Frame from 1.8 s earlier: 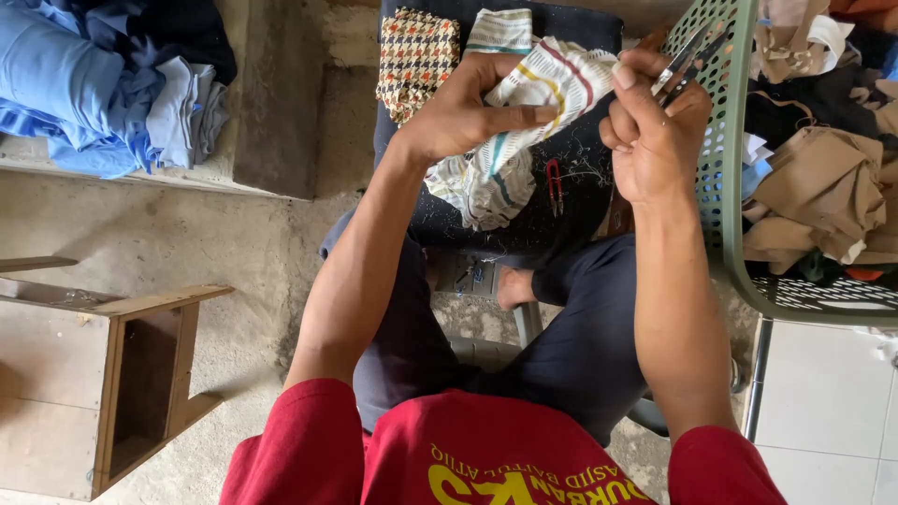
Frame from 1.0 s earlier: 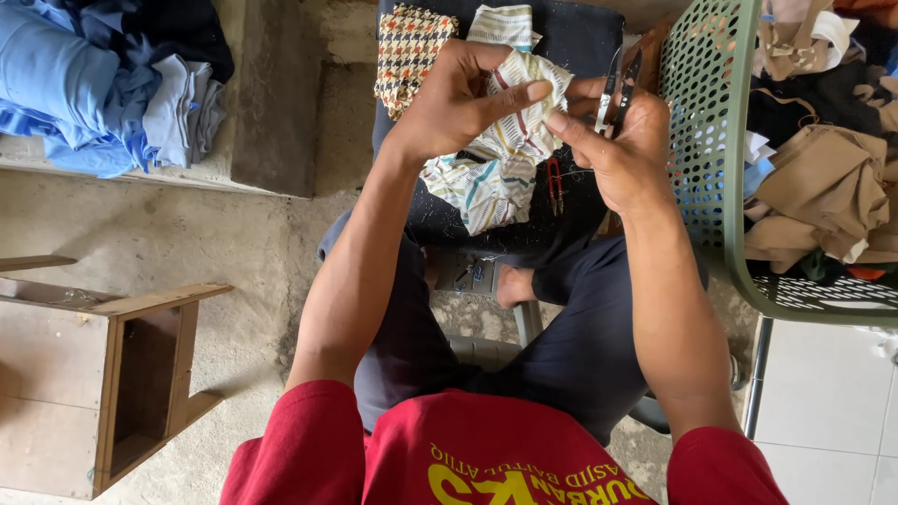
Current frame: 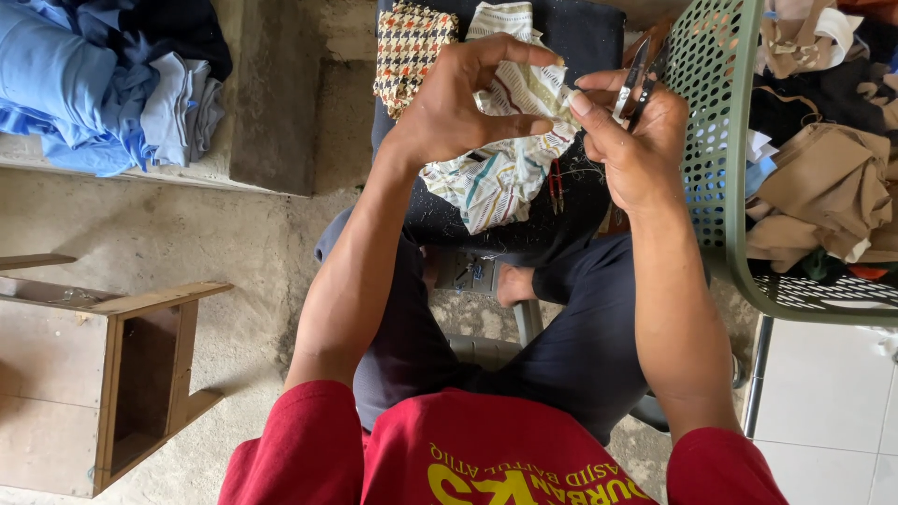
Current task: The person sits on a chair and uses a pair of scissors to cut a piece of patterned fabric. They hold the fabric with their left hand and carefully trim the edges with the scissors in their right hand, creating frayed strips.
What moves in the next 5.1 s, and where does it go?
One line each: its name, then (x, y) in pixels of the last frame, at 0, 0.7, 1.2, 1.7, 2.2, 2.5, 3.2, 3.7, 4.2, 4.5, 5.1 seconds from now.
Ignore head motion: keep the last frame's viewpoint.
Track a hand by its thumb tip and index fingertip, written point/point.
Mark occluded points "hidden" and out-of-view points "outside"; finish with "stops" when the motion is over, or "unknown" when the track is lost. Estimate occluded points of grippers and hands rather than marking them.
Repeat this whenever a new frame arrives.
white striped fabric piece: (511, 149) (508, 141) (505, 140) (514, 122) (520, 138) (527, 139) (527, 139) (526, 139) (518, 184) (514, 187) (494, 179)
black metal thread snips: (636, 84) (623, 99) (614, 104) (601, 113) (580, 111) (581, 109) (582, 111) (583, 112) (582, 105) (618, 89) (764, 61)
thin white fabric strip: hidden hidden hidden hidden hidden hidden hidden hidden hidden (577, 81) (662, 79)
left hand: (548, 128)/(554, 59) (542, 91)/(552, 40) (535, 97)/(530, 6) (559, 137)/(574, 46) (558, 158)/(589, 76) (557, 153)/(598, 83) (560, 151)/(589, 68) (566, 154)/(590, 72) (567, 160)/(590, 71) (564, 159)/(583, 70) (537, 143)/(562, 65)
right hand: (575, 100)/(580, 88) (564, 111)/(570, 98) (553, 123)/(559, 108) (617, 90)/(617, 152) (589, 104)/(587, 155) (588, 104)/(592, 163) (608, 100)/(594, 140) (596, 105)/(609, 159) (591, 100)/(607, 163) (610, 103)/(593, 104) (710, 55)/(717, 60)

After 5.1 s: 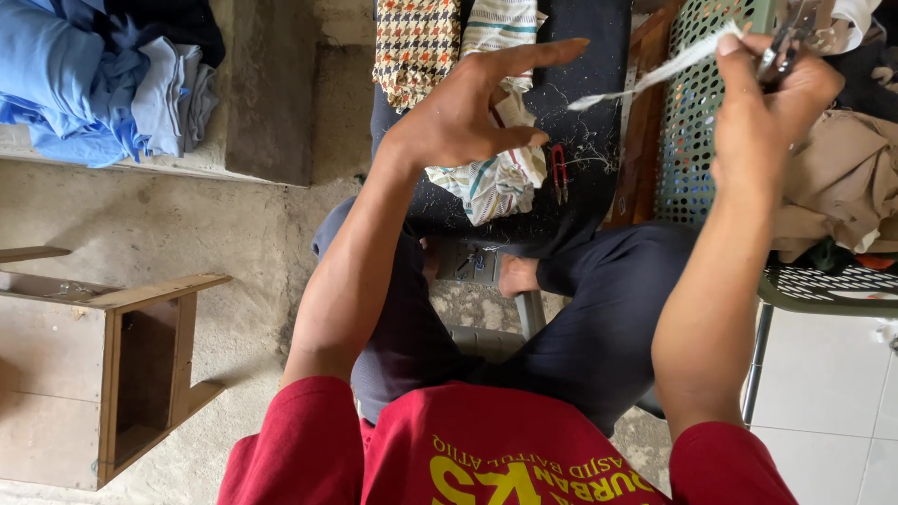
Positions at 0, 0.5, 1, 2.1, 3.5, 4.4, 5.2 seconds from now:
white striped fabric piece: (502, 171) (513, 165) (528, 157) (538, 149) (545, 131) (552, 131) (559, 133)
black metal thread snips: (786, 45) (717, 65) (660, 86) (658, 97) (690, 90) (652, 106) (701, 94)
left hand: (547, 133)/(577, 50) (560, 112)/(587, 35) (576, 118)/(586, 20) (586, 93)/(587, 96) (578, 62)/(578, 60) (585, 77)/(587, 65) (590, 81)/(585, 80)
right hand: (729, 38)/(736, 44) (671, 61)/(673, 69) (594, 100)/(596, 97) (606, 97)/(610, 83) (635, 71)/(615, 94) (593, 90)/(594, 83) (646, 72)/(624, 84)

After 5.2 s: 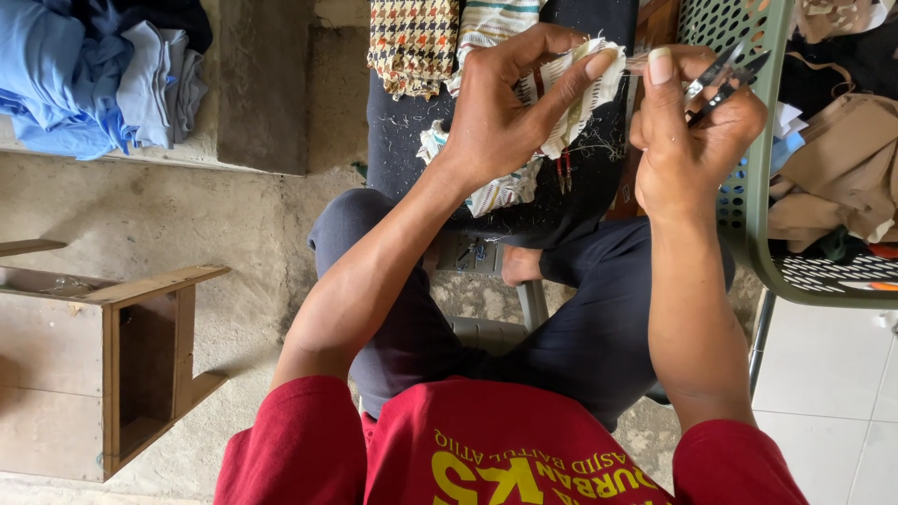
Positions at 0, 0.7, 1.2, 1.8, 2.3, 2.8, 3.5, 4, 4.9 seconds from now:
white striped fabric piece: (564, 126) (562, 141) (559, 143) (560, 147) (551, 151) (553, 128) (578, 105) (600, 115) (562, 94)
black metal thread snips: (718, 81) (678, 89) (689, 91) (695, 94) (718, 85) (762, 52) (727, 130) (763, 131) (691, 125)
left hand: (599, 69)/(593, 68) (605, 80)/(608, 74) (605, 86)/(601, 84) (607, 95)/(592, 101) (598, 102)/(595, 107) (587, 73)/(589, 70) (623, 113)/(616, 70) (622, 140)/(619, 114) (599, 115)/(577, 127)
right hand: (659, 58)/(634, 71) (606, 79)/(607, 56) (625, 68)/(634, 147) (637, 70)/(630, 108) (665, 56)/(640, 89) (707, 43)/(735, 34) (631, 109)/(633, 123) (655, 118)/(679, 126) (708, 133)/(685, 110)

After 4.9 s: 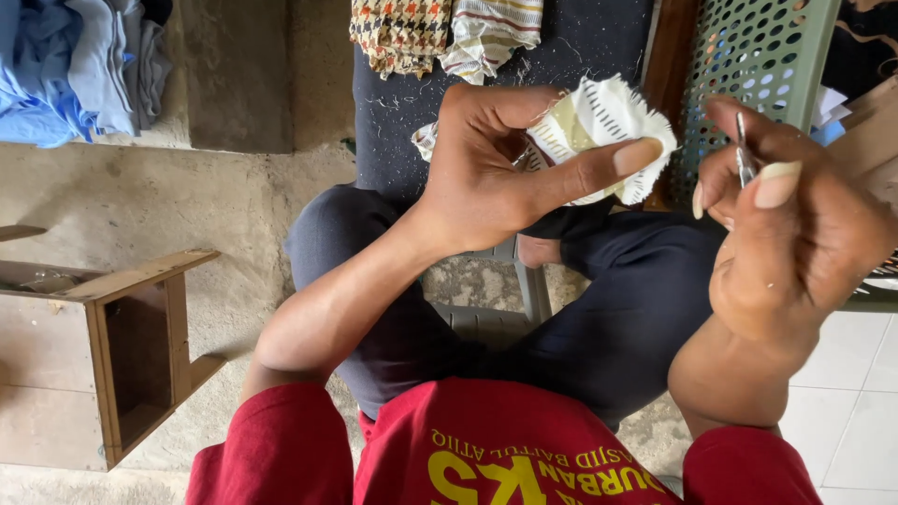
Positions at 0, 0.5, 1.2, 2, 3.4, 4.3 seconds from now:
white striped fabric piece: (589, 126) (576, 129) (585, 142) (590, 146) stops
black metal thread snips: (744, 151) (705, 176) stops
left hand: (637, 157)/(606, 167) (637, 164)/(587, 185) (650, 176)/(611, 190) (648, 178)/(623, 182) (650, 173)/(629, 173) (648, 180)/(629, 184)
right hand: (770, 171)/(734, 127) (731, 193)/(720, 240) (732, 183)/(715, 242) (734, 175)/(702, 242) (727, 175)/(699, 253) (739, 181)/(700, 237)

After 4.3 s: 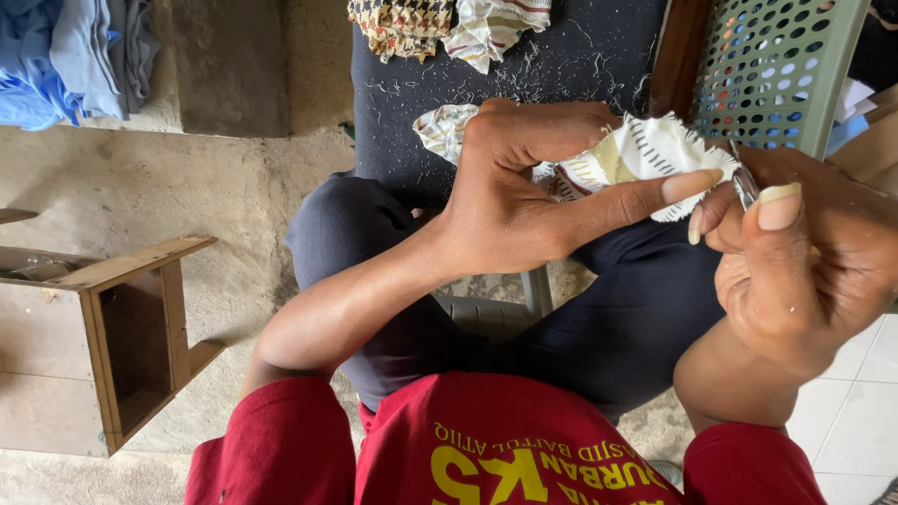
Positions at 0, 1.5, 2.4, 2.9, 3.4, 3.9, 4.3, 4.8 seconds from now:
white striped fabric piece: (624, 154) (623, 151) (628, 157) (632, 164) (628, 162) (627, 164) (627, 168) (626, 173)
black metal thread snips: (742, 180) (753, 163) (748, 171) (740, 182) stops
left hand: (683, 192)/(660, 195) (671, 178)/(612, 194) (672, 184)/(649, 190) (662, 191)/(664, 192) (668, 189)/(687, 167) (666, 190)/(674, 183) (668, 193)/(672, 194) (663, 199)/(592, 217)
right hand: (777, 190)/(725, 245) (783, 178)/(726, 236) (787, 192)/(734, 228) (768, 194)/(714, 202) (774, 188)/(715, 212) (762, 185)/(714, 183) (759, 189)/(723, 159) (762, 186)/(715, 204)

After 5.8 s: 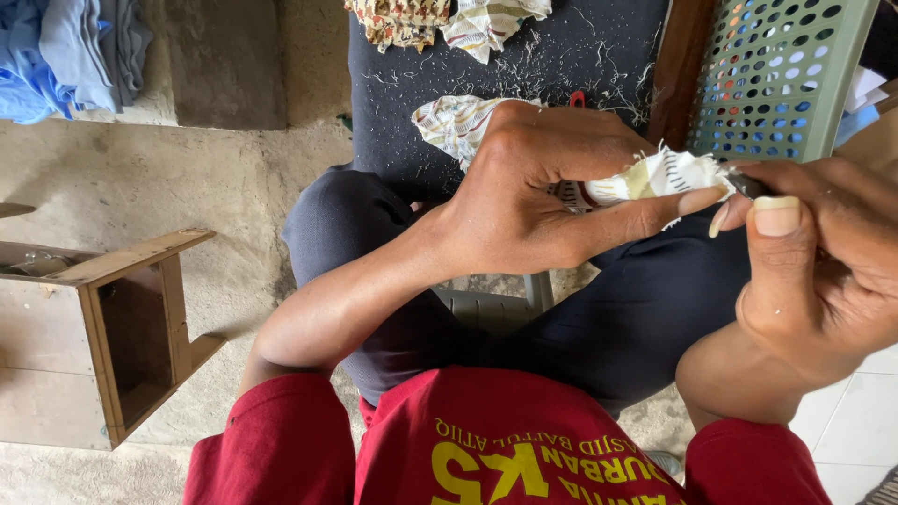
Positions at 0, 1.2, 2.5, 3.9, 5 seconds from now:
black metal thread snips: (744, 184) (735, 193) (743, 182) (730, 183) (816, 178)
left hand: (685, 210)/(569, 207) (681, 214)/(680, 208) (684, 217)/(651, 214) (674, 218)/(699, 192) (712, 194)/(588, 211)
right hand: (774, 186)/(731, 186) (763, 199)/(723, 196) (777, 198)/(736, 159) (754, 194)/(713, 155) (727, 175)/(819, 158)

